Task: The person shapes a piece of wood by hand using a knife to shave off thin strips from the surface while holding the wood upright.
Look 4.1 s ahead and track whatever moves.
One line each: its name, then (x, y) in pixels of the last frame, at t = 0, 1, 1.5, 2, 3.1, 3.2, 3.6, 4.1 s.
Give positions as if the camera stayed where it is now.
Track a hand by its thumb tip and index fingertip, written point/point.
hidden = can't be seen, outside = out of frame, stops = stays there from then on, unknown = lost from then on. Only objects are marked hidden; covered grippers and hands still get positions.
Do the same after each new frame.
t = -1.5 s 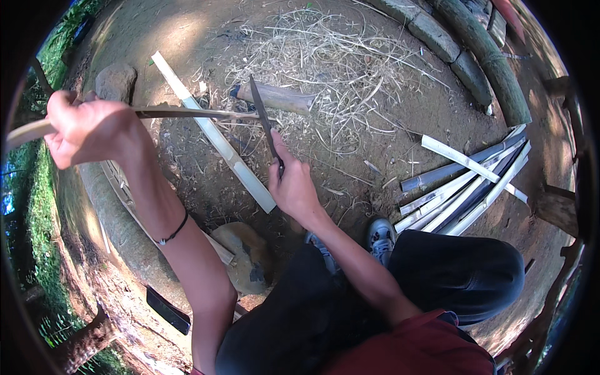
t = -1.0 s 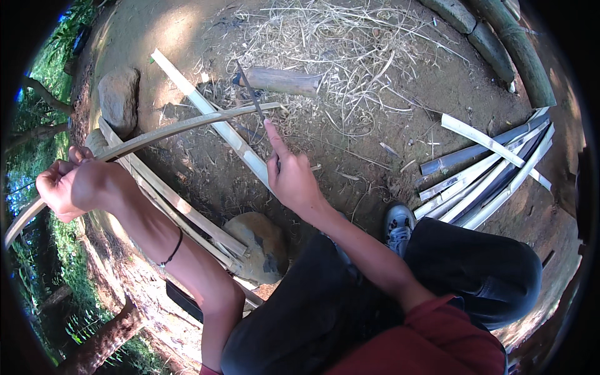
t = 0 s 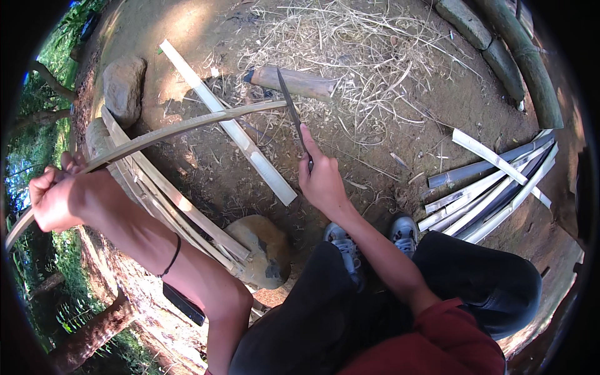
tapered bamboo slat: (141, 142) (122, 98) (40, 108) hidden (123, 108) (126, 118) (122, 103) (104, 95)
large knife with wooden handle: (298, 127) (288, 105) (314, 74) (397, 94) (302, 96) (310, 100) (307, 96) (305, 97)
right hand: (304, 161)/(306, 126) (304, 138)/(299, 99) (323, 100)/(316, 68) (401, 102)/(386, 81) (324, 140)/(321, 93) (330, 145)/(325, 101) (320, 139)/(315, 101) (324, 142)/(317, 107)

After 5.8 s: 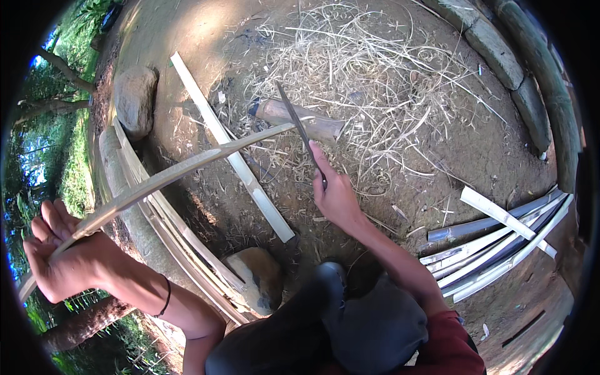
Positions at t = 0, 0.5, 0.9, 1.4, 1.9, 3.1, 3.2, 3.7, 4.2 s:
tapered bamboo slat: (150, 186) (161, 174) (157, 166) (124, 186) (53, 195) (105, 165) (104, 163) (103, 193) (123, 112)
large knife with wooden handle: (307, 142) (294, 137) (300, 147) (320, 153) (341, 158) (325, 156) (325, 153) (395, 214) (403, 215)
left hand: (34, 236)/(53, 262) (28, 248)/(36, 243) (23, 232)/(32, 246) (32, 204)/(43, 227) (56, 167)/(60, 179) (50, 165)/(58, 168) (52, 162)/(57, 168) (59, 190)/(68, 195) unknown
right hand: (314, 172)/(310, 137) (308, 175)/(304, 137) (315, 190)/(314, 153) (333, 186)/(331, 155) (349, 185)/(349, 155) (334, 189)/(334, 157) (339, 189)/(339, 158) (389, 231)/(395, 212) (402, 237)/(422, 213)

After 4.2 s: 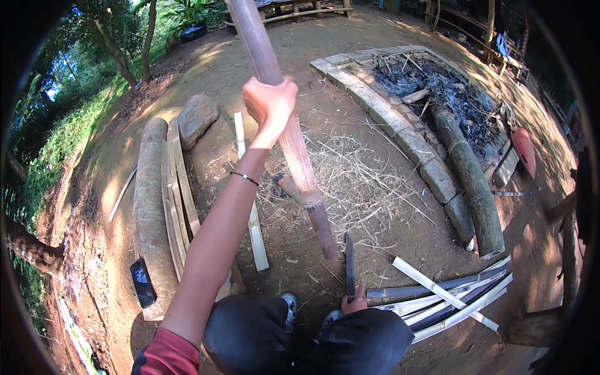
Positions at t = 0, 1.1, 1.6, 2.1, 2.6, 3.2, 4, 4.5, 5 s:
tapered bamboo slat: (286, 127) (349, 152) (489, 166) (313, 116) (258, 134) (236, 74) (234, 43) (253, 41) (259, 50)
large knife with wooden handle: (350, 277) (356, 283) (356, 283) (356, 283) (356, 283) (357, 280) (359, 266) (379, 160) (295, 116)
left hand: (285, 81)/(273, 83) (291, 90)/(308, 76) (317, 165)/(304, 193) (259, 7)/(284, 22) outside outside outside outside outside
right hand: (346, 297)/(364, 281) (386, 179)/(387, 201) (407, 136)/(443, 151) (317, 96)/(327, 73) (241, 100)/(240, 94) (344, 300)/(358, 288) (366, 277)/(369, 272) (388, 176)/(383, 182) (303, 131)/(287, 144)

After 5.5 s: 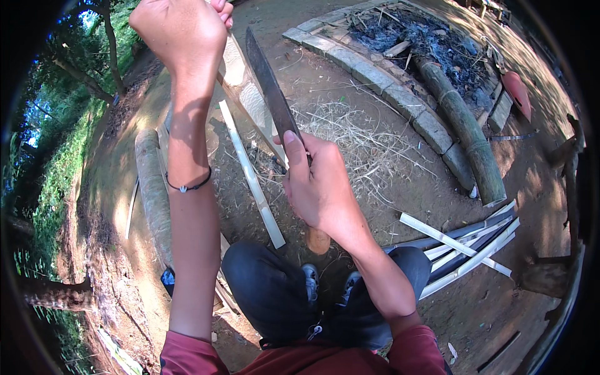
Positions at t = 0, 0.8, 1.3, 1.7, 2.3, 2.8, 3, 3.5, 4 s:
tapered bamboo slat: (234, 70) (240, 69) (213, 84) (205, 82) (208, 79) (223, 57) (212, 63) (214, 56) (221, 64)
large knife with wooden handle: (286, 127) (292, 139) (266, 157) (265, 135) (287, 145) (304, 156) (291, 143) (284, 149) (274, 133)
left hand: outside outside outside/(171, 8) outside/(170, 12) outside/(173, 11) outside outside/(187, 1) outside outside
right hand: (288, 137)/(276, 150) (294, 160)/(287, 165) (268, 183)/(266, 186) (269, 191)/(278, 138) (276, 191)/(289, 150) (297, 191)/(305, 156) (293, 180)/(302, 138) (278, 180)/(291, 139) (280, 171)/(287, 130)

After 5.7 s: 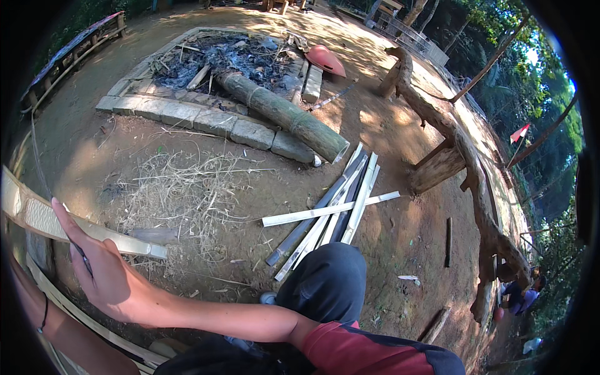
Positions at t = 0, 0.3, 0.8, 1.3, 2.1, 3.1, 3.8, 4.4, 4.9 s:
tapered bamboo slat: hidden hidden hidden hidden (25, 190) (19, 154) (42, 140) (62, 154) (46, 147)
large knife with wooden handle: (52, 202) (72, 216) (69, 220) (68, 224) (106, 230) (169, 193) (110, 189) (118, 199) (103, 198)
right hand: (86, 261)/(66, 205) (95, 251)/(81, 201) (88, 252)/(77, 200) (93, 245)/(81, 200) (119, 261)/(106, 222) (174, 196)/(173, 198) (121, 199)/(126, 205) (127, 219)/(124, 230) (124, 217)/(117, 179)

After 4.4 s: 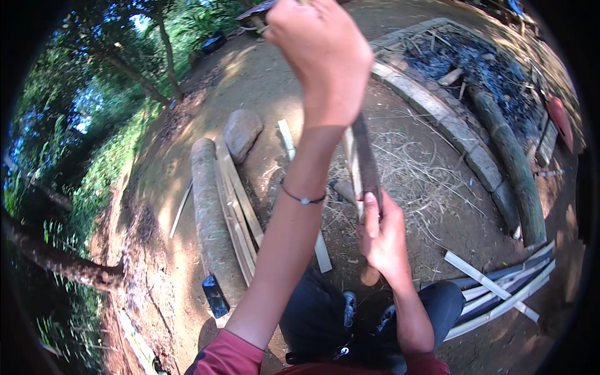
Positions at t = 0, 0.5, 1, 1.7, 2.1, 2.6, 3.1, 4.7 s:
tapered bamboo slat: (348, 141) (328, 122) (324, 110) (327, 105) (319, 113) (308, 123) (299, 132) (253, 123)
large knife with wooden handle: (368, 178) (360, 175) (359, 189) (351, 169) (347, 178) (354, 200) (337, 194) (356, 219)
left hand: outside/(324, 11) outside/(305, 18) outside/(285, 27) outside/(290, 18) (210, 9)/(276, 35) (186, 24)/(265, 41) (175, 37)/(253, 47) (224, 122)/(260, 114)
right hand: (368, 199)/(359, 202) (371, 203)/(379, 167) (362, 214)/(364, 185) (353, 215)/(368, 166) (350, 222)/(355, 178) (357, 229)/(362, 191) (343, 233)/(352, 194) (353, 243)/(366, 214)

